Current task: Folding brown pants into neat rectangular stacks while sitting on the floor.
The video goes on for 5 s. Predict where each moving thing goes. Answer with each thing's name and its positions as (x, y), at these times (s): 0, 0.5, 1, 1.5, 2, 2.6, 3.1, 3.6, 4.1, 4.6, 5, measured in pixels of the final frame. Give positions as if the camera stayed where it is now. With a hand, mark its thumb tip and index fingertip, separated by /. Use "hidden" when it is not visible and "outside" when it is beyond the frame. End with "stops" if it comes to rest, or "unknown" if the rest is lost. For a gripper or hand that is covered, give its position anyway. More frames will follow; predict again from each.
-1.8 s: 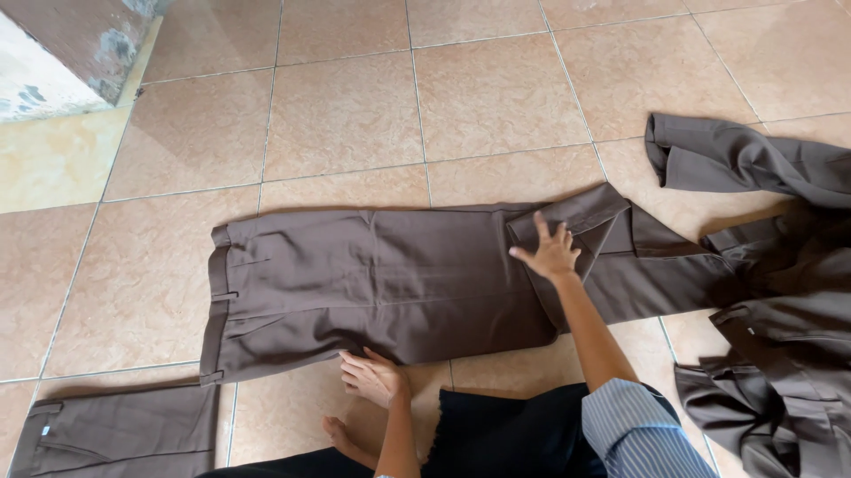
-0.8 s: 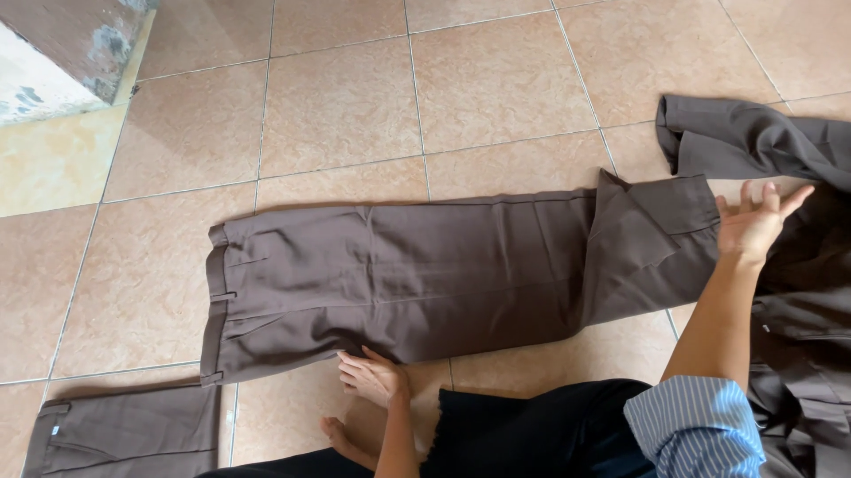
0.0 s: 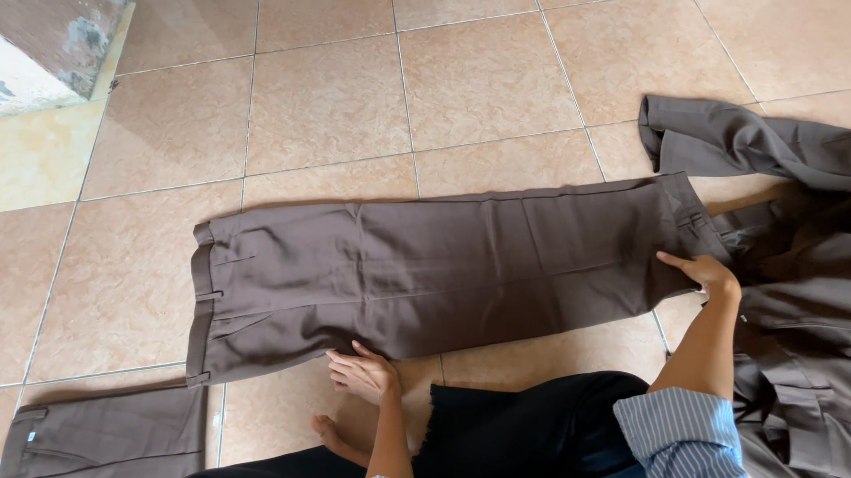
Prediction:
brown pants: (445, 272) (448, 269) (472, 263) (469, 264) (480, 266) (472, 269) stops
left hand: (353, 342)/(329, 350) (352, 342)/(311, 357) (449, 349)/(426, 313) (433, 348)/(438, 314) (428, 347)/(414, 308) (431, 348)/(413, 308) (431, 346)/(417, 308) (430, 349)/(413, 312) (423, 353)/(406, 313) (407, 314)/(379, 293) (316, 309)/(280, 296)
right hand: (668, 250)/(689, 265) (693, 243)/(696, 265) (692, 228)/(734, 218) (698, 256)/(706, 262) (541, 194)/(538, 185) (511, 201)/(515, 185) (507, 194)/(520, 163) (637, 244)/(646, 223) (503, 260)/(508, 232) (418, 322)/(416, 295) (420, 323)/(421, 294)

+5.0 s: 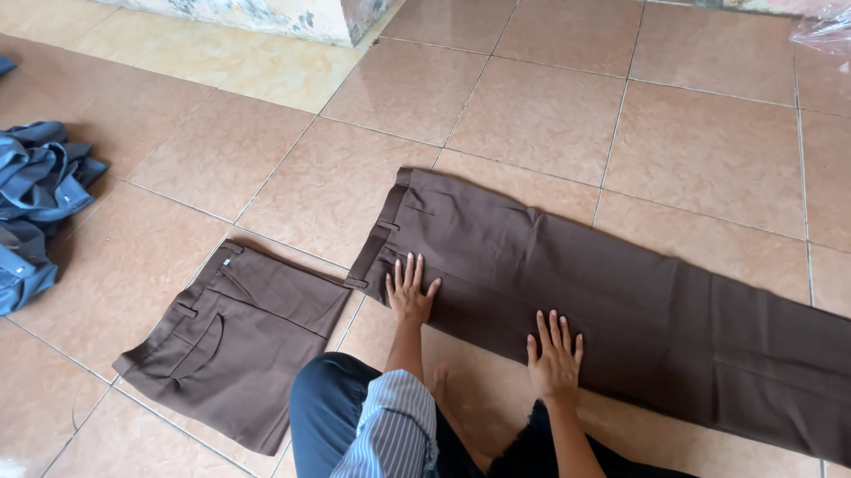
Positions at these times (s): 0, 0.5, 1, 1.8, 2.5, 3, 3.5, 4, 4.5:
left hand: (439, 280)/(416, 255) (441, 269)/(433, 231) (502, 267)/(512, 232) (531, 246)/(528, 215) (415, 269)/(418, 235) (377, 301)/(356, 282) (398, 265)/(379, 258) (388, 229)/(396, 247) (395, 231)/(391, 238)
right hand: (527, 337)/(539, 313) (529, 337)/(540, 313) (526, 338)/(538, 313) (527, 337)/(538, 312) (530, 337)/(542, 312) (532, 341)/(540, 315) (530, 339)/(539, 319) (424, 278)/(432, 271) (396, 266)/(394, 249)

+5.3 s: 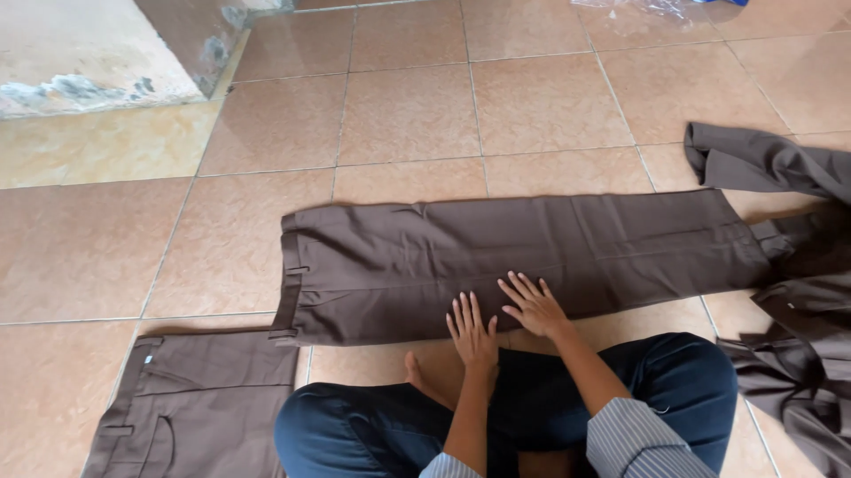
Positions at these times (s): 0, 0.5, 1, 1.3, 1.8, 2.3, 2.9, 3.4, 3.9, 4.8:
left hand: (490, 315)/(469, 290) (493, 319)/(471, 296) (520, 299)/(488, 276) stops
right hand: (505, 307)/(501, 285) (550, 279)/(547, 251) (597, 242)/(597, 219) (709, 245)/(733, 228) (722, 258)/(737, 240) (742, 258)/(762, 235) (699, 240)/(726, 224) (691, 264)/(705, 245) (632, 275)/(632, 251) (596, 296)/(590, 270)

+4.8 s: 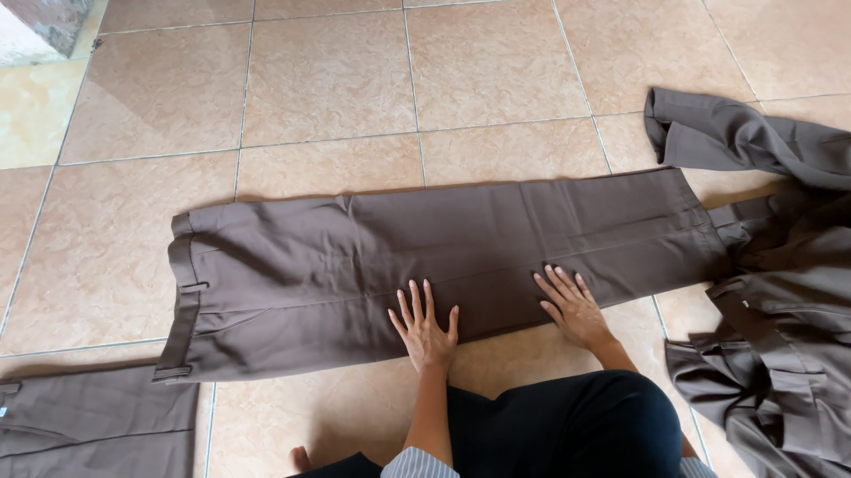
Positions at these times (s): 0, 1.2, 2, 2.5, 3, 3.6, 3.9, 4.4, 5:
left hand: (458, 309)/(428, 284) (456, 315)/(424, 289) (454, 314)/(421, 289) (458, 316)/(423, 290) (488, 344)/(488, 320) (471, 328)/(472, 318) stops
right hand: (543, 305)/(538, 276) (567, 232)/(578, 206) (546, 286)/(545, 258) (631, 254)/(650, 229) (584, 298)/(580, 293) (679, 294)/(687, 293) (702, 253)/(716, 230) (612, 274)/(618, 245) (695, 263)/(723, 266)

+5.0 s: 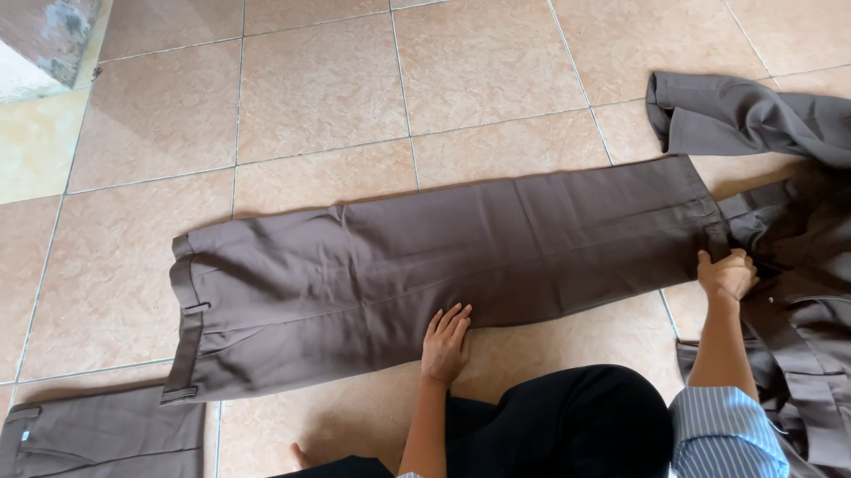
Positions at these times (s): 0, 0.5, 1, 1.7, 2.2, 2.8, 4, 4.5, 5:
brown pants: (455, 263) (459, 270) (449, 294) (387, 286) (384, 280) (386, 277) (376, 298) (373, 280) (369, 283)
left hand: (467, 329)/(469, 321) (484, 333)/(470, 316) (558, 315)/(555, 295) (426, 254)/(404, 233) (407, 257)/(384, 234) (450, 316)/(420, 282) (388, 214)/(377, 206) (369, 189)/(354, 186) (300, 283)/(278, 292)
right hand: (704, 251)/(735, 253) (714, 212)/(723, 197) (668, 220)/(683, 202) (464, 294)/(467, 254) (520, 261)/(540, 244) (543, 237)/(551, 231) (422, 338)/(447, 249) (418, 304)/(415, 275) (435, 297)/(454, 275)

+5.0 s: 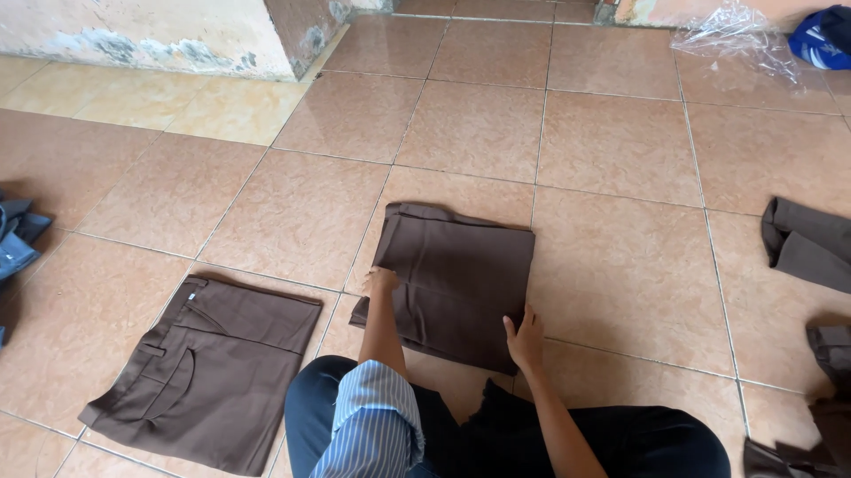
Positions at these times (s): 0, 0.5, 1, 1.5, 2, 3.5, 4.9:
brown pants: (449, 288) (501, 313) (508, 317) (529, 286) (521, 301) (498, 305) (498, 305)
left hand: (393, 270)/(372, 272) (437, 282)/(414, 280) (434, 284)/(410, 274) (461, 263)/(452, 245) (433, 284)/(424, 289) (488, 314)/(477, 285) (488, 314)/(481, 284)
right hand: (505, 317)/(527, 306) (574, 334)/(587, 328) (579, 307)/(597, 306) (611, 288)/(617, 272) (613, 331)/(611, 320) (547, 292)/(557, 273) (516, 311)/(525, 288)

